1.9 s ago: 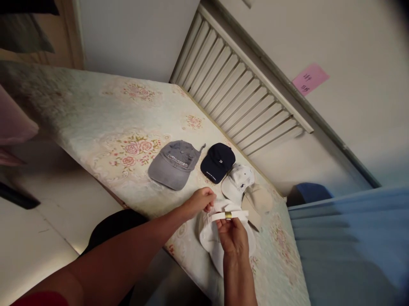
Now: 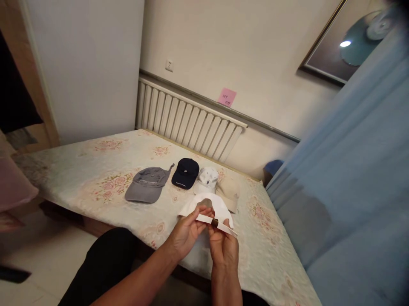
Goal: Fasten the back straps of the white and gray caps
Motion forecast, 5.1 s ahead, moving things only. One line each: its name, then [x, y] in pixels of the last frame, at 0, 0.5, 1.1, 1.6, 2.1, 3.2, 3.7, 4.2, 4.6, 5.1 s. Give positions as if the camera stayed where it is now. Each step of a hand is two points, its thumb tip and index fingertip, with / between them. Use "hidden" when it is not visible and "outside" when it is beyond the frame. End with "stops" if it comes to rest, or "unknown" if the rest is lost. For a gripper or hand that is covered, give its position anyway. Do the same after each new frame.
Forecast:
white cap with black CK logo: [210, 210] [208, 212] [211, 213] [209, 212] [210, 211] [213, 214] [215, 213] [218, 213] [223, 213] [222, 216]
left hand: [199, 209]/[206, 207] [202, 214]/[205, 219] [188, 205]/[200, 201] [186, 207]/[196, 202] [188, 207]/[198, 203] [191, 209]/[200, 203] [193, 208]/[202, 203] [205, 212]/[212, 205] [209, 212]/[215, 207] [204, 212]/[209, 207]
right hand: [226, 217]/[223, 212] [222, 218]/[223, 214] [222, 220]/[226, 213] [224, 223]/[227, 215] [228, 226]/[226, 216] [226, 227]/[229, 218] [225, 228]/[230, 217] [236, 228]/[237, 219] [239, 226]/[241, 218] [242, 225]/[243, 218]

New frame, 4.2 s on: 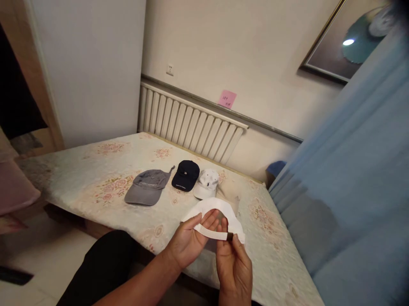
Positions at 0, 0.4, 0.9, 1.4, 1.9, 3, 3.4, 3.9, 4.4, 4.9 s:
white cap with black CK logo: [216, 216] [221, 216] [221, 219] [215, 218] [214, 219] [211, 226] [213, 225] [214, 231] [212, 224] [211, 225]
left hand: [202, 215]/[210, 207] [206, 215]/[213, 209] [202, 214]/[207, 209] [201, 216]/[210, 210] [194, 212]/[202, 207] [202, 218]/[210, 209] [195, 213]/[202, 206] [202, 222]/[209, 215] [202, 221]/[208, 212] [195, 222]/[205, 208]
right hand: [234, 232]/[235, 222] [238, 229]/[240, 221] [241, 228]/[242, 221] [236, 227]/[232, 220] [231, 228]/[231, 222] [217, 227]/[216, 219] [228, 229]/[231, 221] [221, 230]/[224, 222] [226, 232]/[228, 220] [228, 230]/[228, 218]

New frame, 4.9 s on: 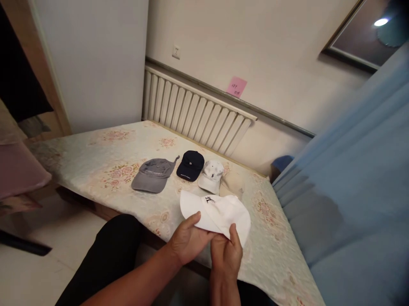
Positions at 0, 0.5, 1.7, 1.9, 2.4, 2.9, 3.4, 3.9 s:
white cap with black CK logo: [217, 215] [215, 221] [206, 240] [208, 239] [205, 227] [208, 231] [210, 233] [205, 228]
left hand: [202, 211]/[212, 198] [190, 200]/[211, 201] [195, 208]/[212, 210] [195, 208]/[214, 211] [199, 209]/[215, 216] [200, 207]/[210, 207] [201, 206]/[210, 206] [199, 204]/[206, 204]
right hand: [234, 221]/[234, 209] [240, 224]/[231, 214] [234, 224]/[218, 218] [237, 229]/[219, 220] [221, 241]/[212, 235] [220, 247]/[213, 239] [221, 245]/[212, 237] unknown

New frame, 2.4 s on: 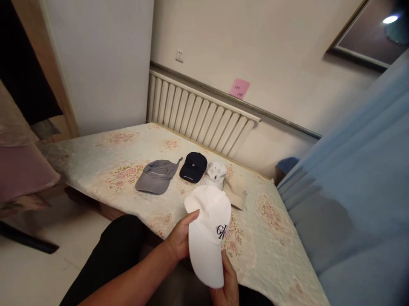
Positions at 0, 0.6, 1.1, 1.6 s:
left hand: [201, 211]/[217, 218] [202, 209]/[213, 210] [203, 208]/[213, 209] [201, 206]/[209, 206]

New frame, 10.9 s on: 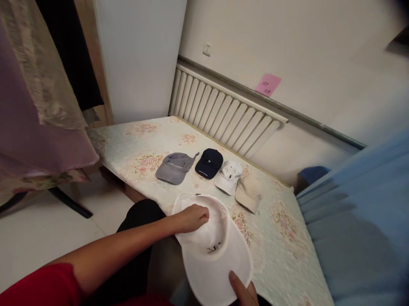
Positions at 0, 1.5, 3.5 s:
white cap with black CK logo: [212, 244] [213, 217] hidden
left hand: [206, 218]/[207, 223] [219, 225]/[222, 219] [191, 205]/[191, 208]
right hand: [234, 270]/[235, 262] [218, 259]/[217, 242] unknown

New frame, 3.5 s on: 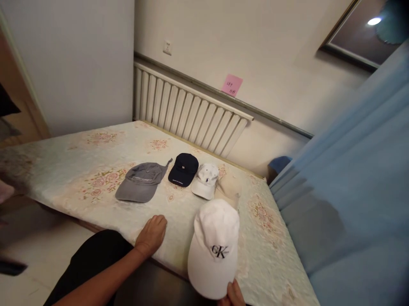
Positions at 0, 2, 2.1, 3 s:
left hand: [164, 226]/[165, 229] [161, 229]/[165, 230] [161, 228]/[165, 230] [135, 195]/[136, 189]

